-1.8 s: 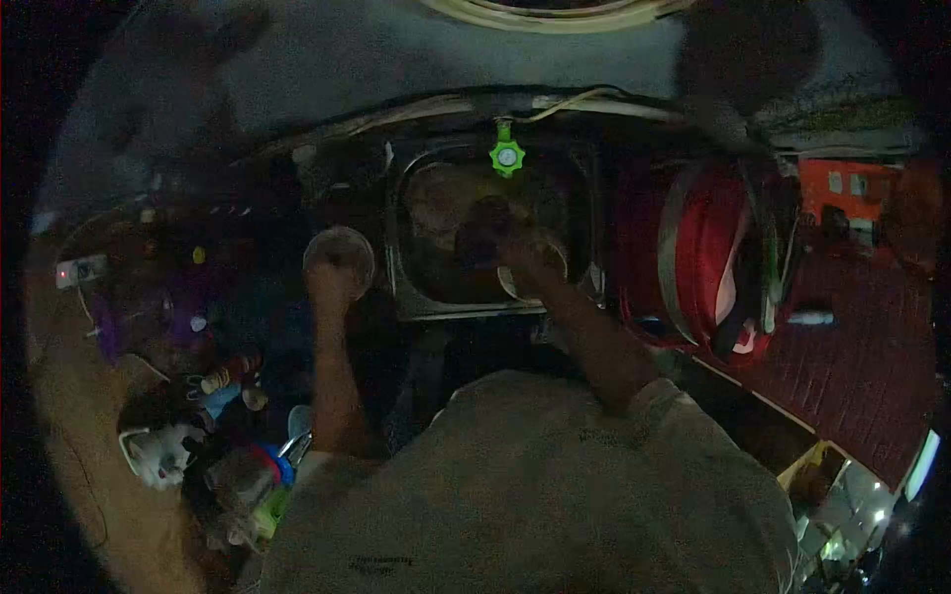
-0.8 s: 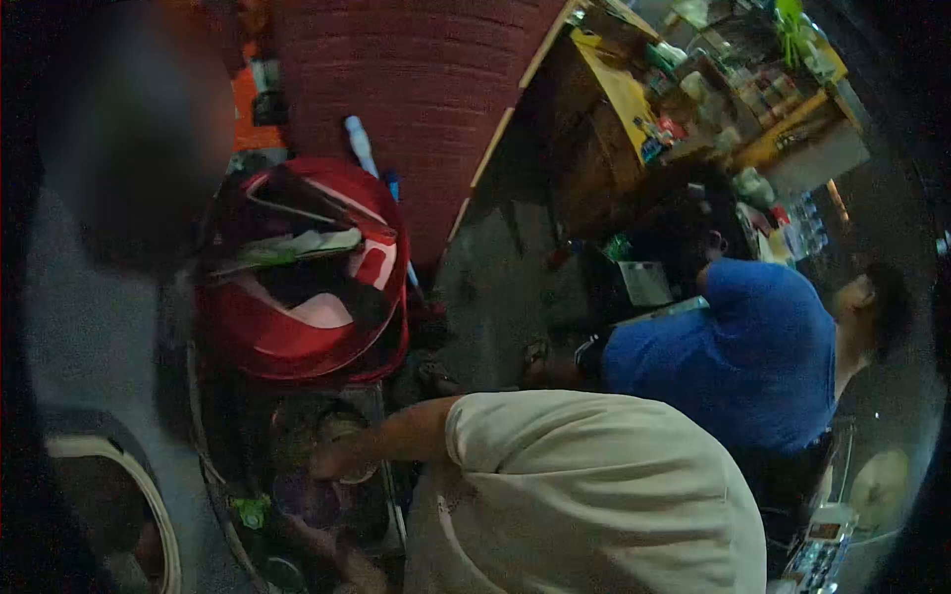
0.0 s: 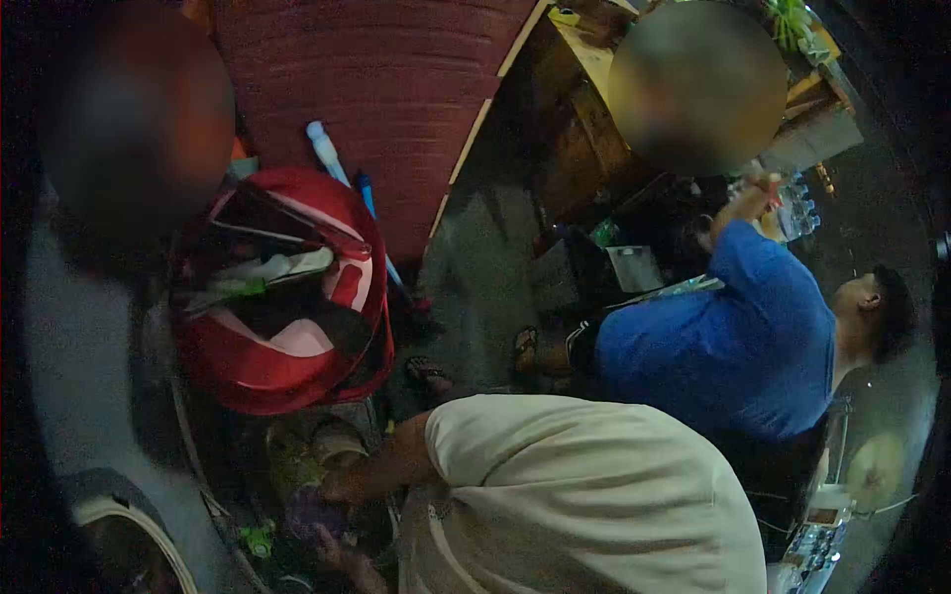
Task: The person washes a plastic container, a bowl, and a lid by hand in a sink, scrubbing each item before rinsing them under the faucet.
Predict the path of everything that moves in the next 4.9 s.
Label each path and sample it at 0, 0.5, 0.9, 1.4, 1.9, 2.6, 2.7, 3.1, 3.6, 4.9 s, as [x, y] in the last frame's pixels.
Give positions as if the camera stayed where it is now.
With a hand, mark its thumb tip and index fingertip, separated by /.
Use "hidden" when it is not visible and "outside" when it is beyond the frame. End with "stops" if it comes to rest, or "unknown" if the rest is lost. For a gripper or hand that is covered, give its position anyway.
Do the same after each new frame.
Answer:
purple plastic lid: [315, 514] [303, 519] [316, 511] [302, 489] [311, 497] [290, 506] [299, 509] [295, 482] [304, 472] [298, 530]
left hand: [332, 523]/[313, 522] [322, 509]/[308, 505] [325, 514]/[314, 507] [321, 499]/[312, 498] [326, 592]/outside [267, 545]/[282, 531] [277, 549]/[286, 530] [277, 522]/[279, 508] [273, 504]/[276, 493] [319, 544]/[307, 545]
right hand: [318, 509]/[312, 501] [317, 504]/[311, 495] [319, 501]/[314, 492] [319, 493]/[311, 480] [319, 495]/[303, 489] [292, 493]/[277, 485] [293, 496]/[279, 489] [283, 462]/[267, 463] [311, 445]/[295, 441] [302, 503]/[290, 499]

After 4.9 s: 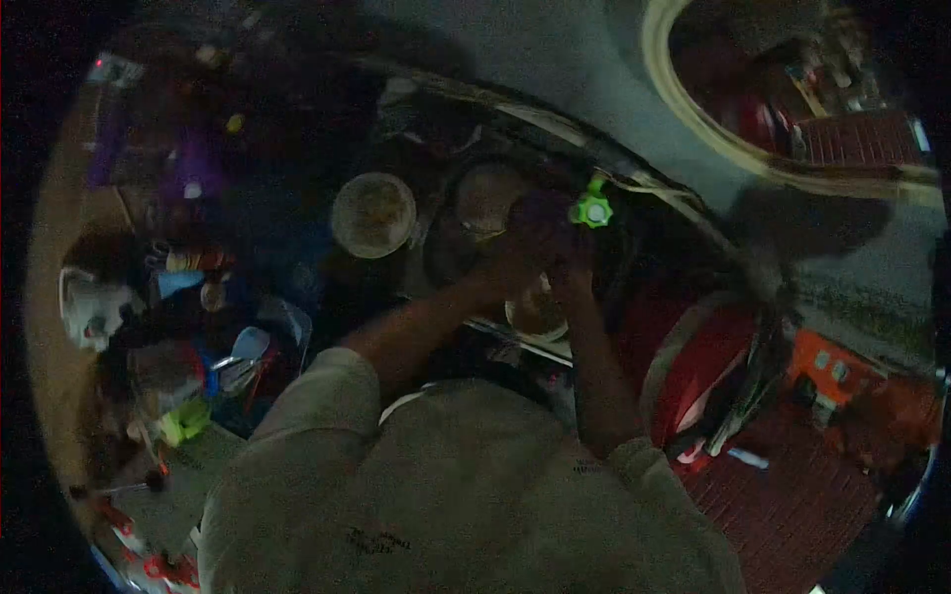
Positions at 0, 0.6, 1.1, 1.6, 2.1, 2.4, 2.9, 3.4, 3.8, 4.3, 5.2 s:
purple plastic lid: [542, 223] [541, 231] [564, 246] hidden hidden hidden hidden hidden hidden hidden hidden
large translucent plastic container: [490, 199] [490, 199] [490, 199] [505, 212] [568, 224] [564, 220] [558, 231] [559, 233] [567, 245] [573, 246] [548, 243]
left hand: [534, 254]/[536, 232] [535, 226]/[543, 228] [552, 228]/[549, 233] [506, 236]/[500, 234] [535, 238]/[527, 235] [533, 245]/[528, 235] [536, 244]/[534, 237] [561, 239]/[557, 234] [564, 250]/[564, 246] [555, 281]/[562, 273] [563, 238]/[563, 226]
right hand: [558, 248]/[565, 233] [540, 218]/[532, 214] [564, 265]/[559, 259] [560, 215]/[563, 207] [616, 267]/[614, 252] [592, 249]/[595, 233] [584, 257]/[581, 261] [566, 268]/[571, 263] [596, 257]/[600, 251] [603, 256]/[602, 253] [578, 255]/[582, 247]

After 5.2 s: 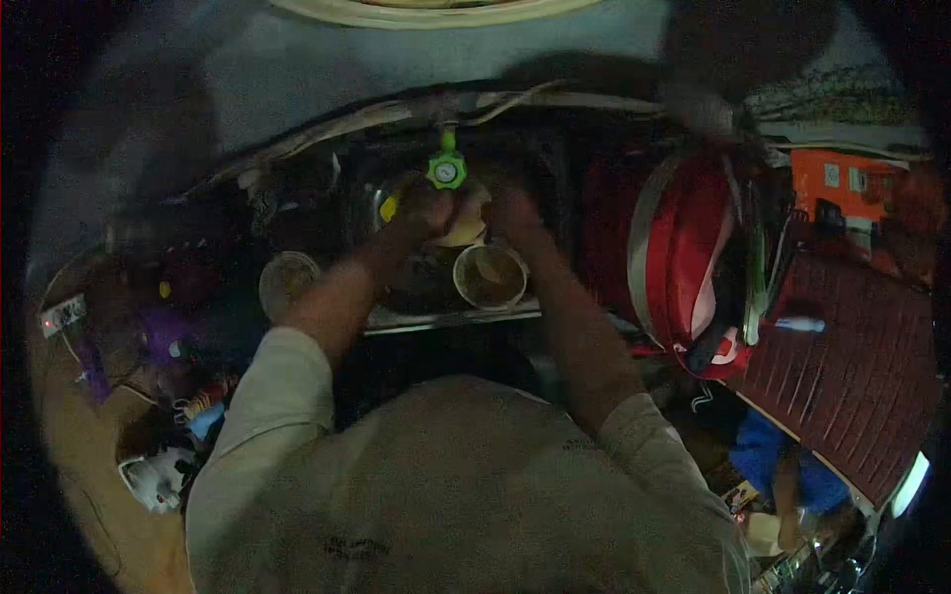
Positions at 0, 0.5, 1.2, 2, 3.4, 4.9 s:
large translucent plastic container: [458, 212] [460, 205] [450, 221] [441, 204] [446, 202] [446, 194]
left hand: [462, 202]/[460, 188] [470, 225]/[471, 210] [440, 208]/[443, 200] [436, 234]/[443, 215] [452, 247]/[450, 234] [463, 226]/[470, 208]
right hand: [491, 206]/[493, 195] [491, 190]/[495, 185] [532, 214]/[537, 202] [550, 282]/[552, 270] [523, 288]/[536, 256] [542, 289]/[546, 273]

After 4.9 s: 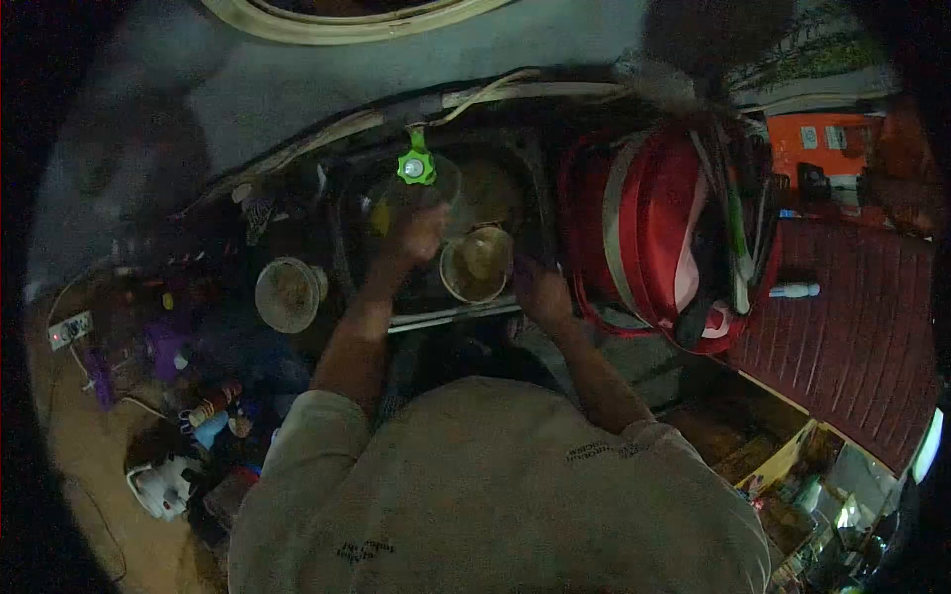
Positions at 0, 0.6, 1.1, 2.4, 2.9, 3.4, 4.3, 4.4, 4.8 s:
purple plastic lid: hidden hidden hidden [430, 212] [493, 192] [529, 231] [506, 218] [496, 218] [515, 238]
large translucent plastic container: [422, 193] [465, 193] [445, 199] [366, 228] [422, 207] [369, 238] [419, 240] [416, 246] [451, 239]
left hand: [440, 221]/[446, 205] [450, 240]/[455, 226] [405, 211]/[389, 186] [414, 235]/[369, 199] [423, 199]/[410, 184] [392, 221]/[369, 209] [439, 304]/[444, 278] [443, 305]/[453, 284] [287, 325]/[269, 329]
right hand: [524, 279]/[527, 264] [491, 209]/[499, 205] [482, 205]/[488, 205] [433, 213]/[432, 205] [510, 233]/[499, 207] [528, 231]/[529, 212] [508, 239]/[490, 237] [500, 242]/[481, 243] [497, 250]/[481, 232]

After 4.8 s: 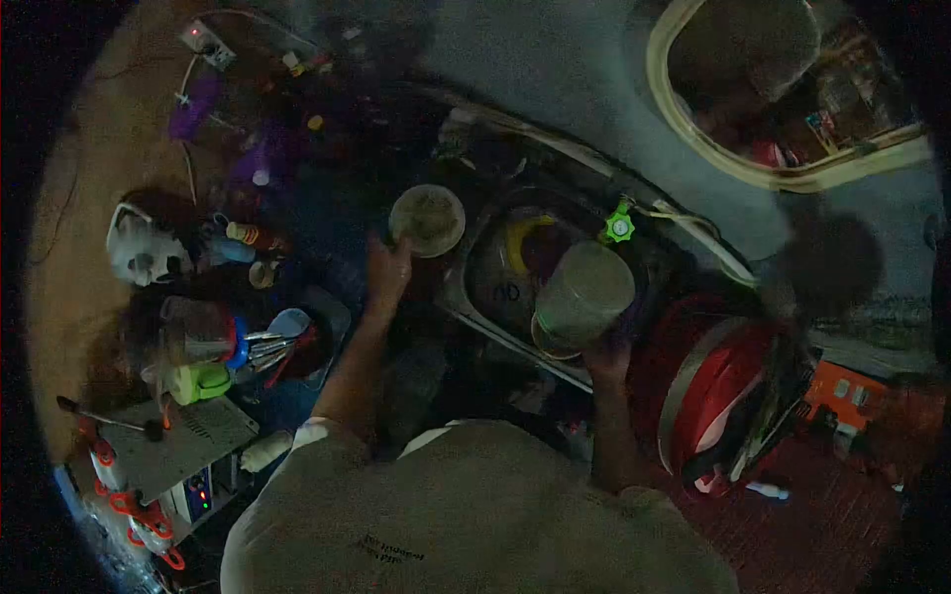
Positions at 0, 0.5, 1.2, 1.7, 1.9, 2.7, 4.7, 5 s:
purple plastic lid: [627, 327] [630, 326] [626, 344] [646, 363] [640, 363] [634, 344] [640, 332] [667, 352]
large translucent plastic container: [584, 293] [589, 295] [587, 303] [615, 328] [615, 325] [606, 307] [610, 306] [643, 312]
round white dish soap tub: [426, 220] [435, 207] [410, 236] stops
left hand: [408, 242]/[384, 229] [417, 234]/[411, 221] [435, 247]/[419, 237] [600, 262]/[597, 267] [582, 251]/[576, 250] [343, 152]/[335, 137] [592, 258]/[591, 241] [565, 311]/[569, 290]
right hand: [612, 325]/[606, 305] [626, 326]/[614, 308] [620, 340]/[618, 330] [637, 370]/[633, 361] [630, 368]/[626, 359] [637, 341]/[631, 323] [627, 343]/[617, 335] [677, 358]/[669, 335]

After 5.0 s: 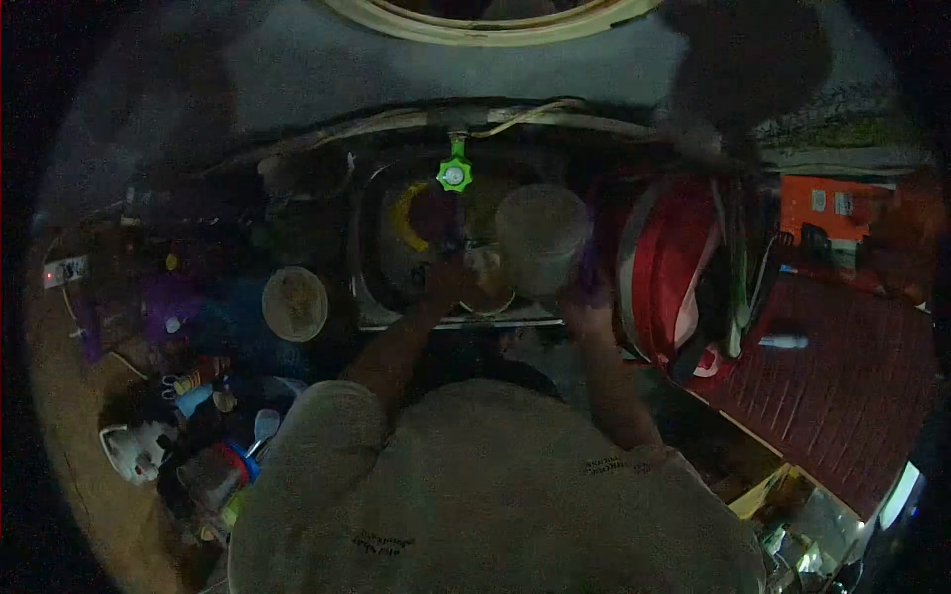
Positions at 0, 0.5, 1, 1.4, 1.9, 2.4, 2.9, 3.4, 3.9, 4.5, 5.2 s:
purple plastic lid: [590, 264] [595, 295] [586, 304] [578, 305] [573, 317] [568, 335] [573, 353] [598, 373] [594, 382] [583, 363] [588, 345]
large translucent plastic container: [541, 238] [544, 269] [539, 281] [532, 283] [531, 288] [529, 306] [536, 329] [558, 363] [551, 374] [536, 353] [539, 328]
small clear plastic bowl: [484, 279] [453, 240] [449, 215] [439, 225] [438, 214] [445, 211] [444, 227] [483, 236] [490, 232] [488, 233] [454, 221]
left hand: [474, 269]/[468, 246] [442, 213]/[435, 190] [434, 228]/[425, 210] [472, 220]/[468, 210] [462, 218]/[462, 207] [464, 214]/[465, 202] [469, 237]/[469, 220] [463, 250]/[467, 240] [459, 209]/[461, 213] [478, 197]/[473, 194] [456, 219]/[456, 208]
right hand: [605, 266]/[582, 246] [594, 301]/[583, 287] [600, 311]/[583, 296] [591, 307]/[578, 297] [591, 316]/[577, 310] [588, 344]/[570, 332] [590, 362]/[578, 346] [622, 382]/[602, 368] [623, 384]/[598, 372] [605, 364]/[588, 355] [604, 350]/[592, 338]

